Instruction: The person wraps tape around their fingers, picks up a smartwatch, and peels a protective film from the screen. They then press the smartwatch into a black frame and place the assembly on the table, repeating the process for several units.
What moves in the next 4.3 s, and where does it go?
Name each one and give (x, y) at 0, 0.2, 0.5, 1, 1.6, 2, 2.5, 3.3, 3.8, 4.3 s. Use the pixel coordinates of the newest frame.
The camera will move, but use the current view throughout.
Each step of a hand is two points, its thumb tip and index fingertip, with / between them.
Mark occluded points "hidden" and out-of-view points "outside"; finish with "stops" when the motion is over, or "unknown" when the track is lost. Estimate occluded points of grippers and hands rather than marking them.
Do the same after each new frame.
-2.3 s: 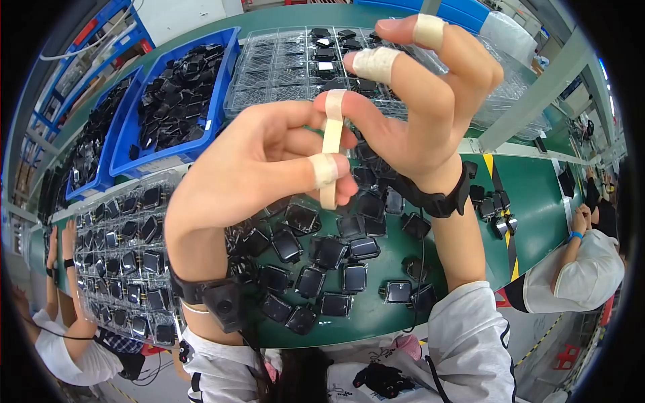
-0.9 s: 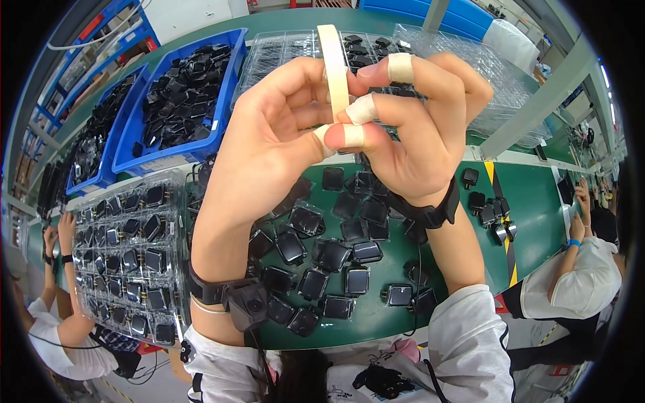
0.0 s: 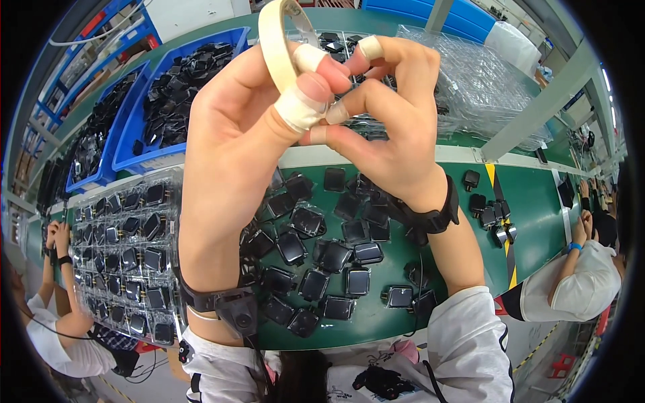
roll of masking tape: (286, 45) (283, 42) (286, 45) (312, 154) (337, 144) (353, 165) (366, 108) (303, 89) (309, 181) (305, 189)
left hand: (308, 82)/(326, 68) (306, 90)/(326, 72) (306, 95)/(323, 87) (155, 57)/(309, 144) (350, 133)/(355, 193) (370, 143)/(373, 210) (385, 173)/(383, 159) (238, 174)/(336, 100) (125, 70)/(321, 218) (332, 112)/(361, 173)
right hand: (314, 137)/(340, 115) (320, 127)/(350, 108) (317, 124)/(338, 108) (355, 84)/(369, 64) (345, 91)/(401, 37) (349, 92)/(417, 35) (358, 89)/(439, 38) (297, 147)/(354, 90) (315, 100)/(395, 49) (327, 96)/(402, 68)

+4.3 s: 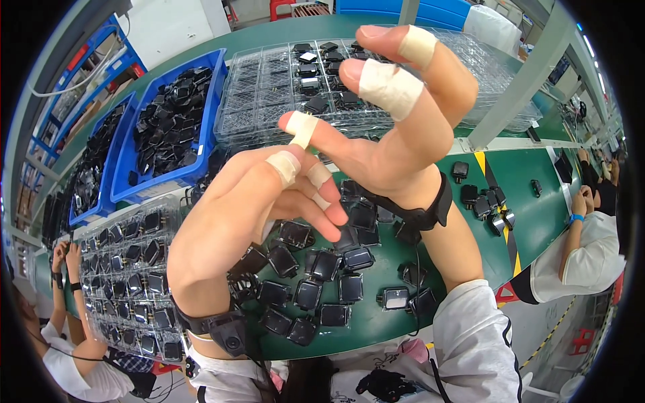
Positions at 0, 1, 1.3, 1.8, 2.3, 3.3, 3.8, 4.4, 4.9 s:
roll of masking tape: (274, 207) (342, 192) (304, 219) (294, 146) (277, 164) hidden hidden hidden hidden
black smartwatch: hidden hidden hidden hidden hidden hidden hidden (418, 298) (423, 286)
left hand: (285, 133)/(329, 184) (344, 189)/(344, 220) (303, 249)/(296, 256) (280, 191)/(299, 233) (375, 218)/(347, 154) (81, 165)/(93, 164) (54, 204)/(65, 196) (422, 287)/(435, 264) (395, 273)/(410, 250)
right hand: (285, 117)/(340, 79) (421, 188)/(397, 185) (393, 245)/(363, 251) (518, 260)/(561, 254) (342, 192)/(395, 131) unknown

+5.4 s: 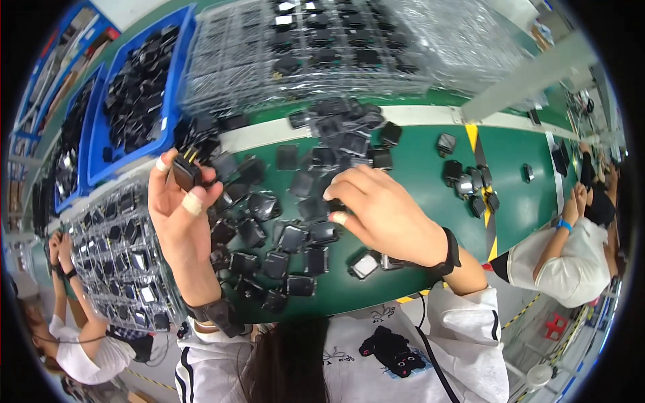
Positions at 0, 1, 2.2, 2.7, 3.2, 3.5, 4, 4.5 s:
black smartwatch body: (186, 171) (267, 197) (271, 186) (209, 169) (226, 171) (235, 175) (246, 178) (278, 203)
dark watch screen cover: hidden hidden hidden hidden (279, 217) (280, 272) (290, 269) hidden
left hand: (197, 192)/(173, 150) (249, 218)/(263, 172) (269, 208)/(268, 170) (204, 183)/(200, 156) (221, 187)/(213, 158) (233, 191)/(224, 159) (244, 197)/(235, 161) (282, 224)/(276, 175)
right hand: (339, 221)/(334, 201) (295, 209)/(253, 182) (287, 186)/(276, 165) (313, 144)/(286, 141) (300, 211)/(284, 216) (299, 283)/(305, 273) (308, 285)/(316, 268) (289, 197)/(284, 179)

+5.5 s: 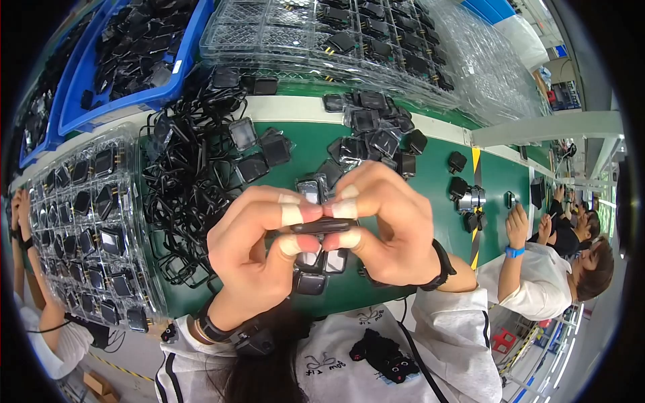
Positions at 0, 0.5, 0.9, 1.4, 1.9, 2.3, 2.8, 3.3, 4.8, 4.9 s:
black smartwatch body: (322, 226) (386, 253) (422, 270) (475, 222) hidden hidden hidden hidden hidden hidden
black smartwatch: hidden hidden (458, 161) (458, 161) (450, 171) (443, 180) (453, 186) stops
left hand: (307, 226)/(308, 208) (367, 260)/(367, 228) (397, 268)/(427, 276) (392, 238)/(398, 224) (457, 200)/(467, 170) (437, 234)/(452, 197) (441, 252)/(464, 228) (454, 220)/(471, 193) (450, 244)/(467, 211) (443, 257)/(465, 222)
right hand: (325, 245)/(334, 211) (382, 270)/(401, 238) (416, 267)/(429, 259) (462, 228)/(477, 209) (450, 212)/(458, 189) (447, 238)/(469, 219) (448, 242)/(453, 237) (460, 210)/(463, 208) (463, 240)/(468, 233) (455, 247)/(458, 243)

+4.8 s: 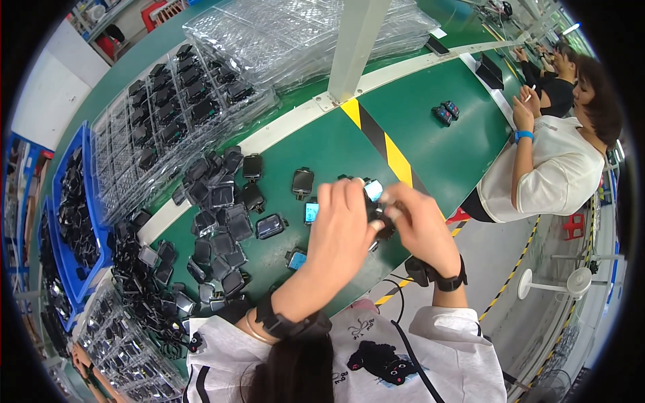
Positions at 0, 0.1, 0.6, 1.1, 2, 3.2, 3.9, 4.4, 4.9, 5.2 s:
black smartwatch body: hidden hidden hidden hidden hidden hidden hidden (140, 311) (143, 283) (186, 231)
bunch of black watch frames: hidden hidden hidden hidden hidden hidden (113, 275) (132, 263) (176, 235) (176, 235)
black smartwatch: (311, 213) (311, 213) hidden hidden (312, 214) (299, 221) hidden hidden hidden hidden
black smartwatch: hidden hidden hidden (334, 212) (329, 215) (322, 218) hidden hidden hidden hidden
black smartwatch: hidden hidden (365, 234) (359, 232) (349, 228) (349, 228) (349, 228) hidden hidden hidden
left hand: (373, 225)/(359, 183) (375, 243)/(366, 195) (353, 236)/(341, 186) (331, 226)/(324, 178) (328, 225)/(320, 183) (285, 237)/(287, 209) (241, 261)/(222, 232) (143, 308)/(132, 303) (148, 288)/(131, 269) (189, 246)/(179, 216)
right hand: (387, 211)/(387, 201) (384, 225)/(384, 219) (373, 220)/(377, 214) (346, 211)/(354, 211) (396, 238)/(399, 230) (389, 225)/(385, 224) (308, 311)/(300, 288) (153, 267)/(131, 258) (235, 256)/(203, 226) (242, 244)/(216, 219)

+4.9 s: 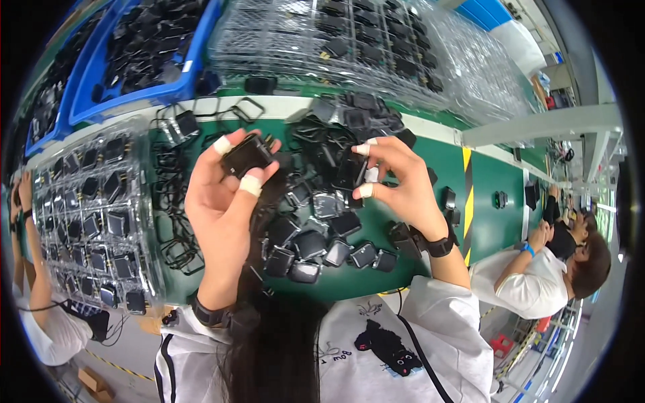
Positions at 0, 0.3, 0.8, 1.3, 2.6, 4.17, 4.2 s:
black smartwatch body: (248, 157) (359, 148) (363, 185) (354, 183) (356, 173) (355, 190) (357, 191)
black watch frame: (350, 169) (381, 176) hidden hidden hidden hidden hidden
left hand: (255, 168)/(239, 130) (356, 163)/(355, 129) (354, 204)/(360, 168) (345, 206)/(352, 168) (349, 194)/(350, 146) (338, 196)/(350, 171) (340, 196)/(351, 172)
right hand: (360, 199)/(355, 153) (395, 196)/(395, 162) (383, 207)/(381, 187) (368, 181)/(372, 164) (385, 241)/(404, 236) (361, 200)/(369, 172) (361, 198)/(370, 173)

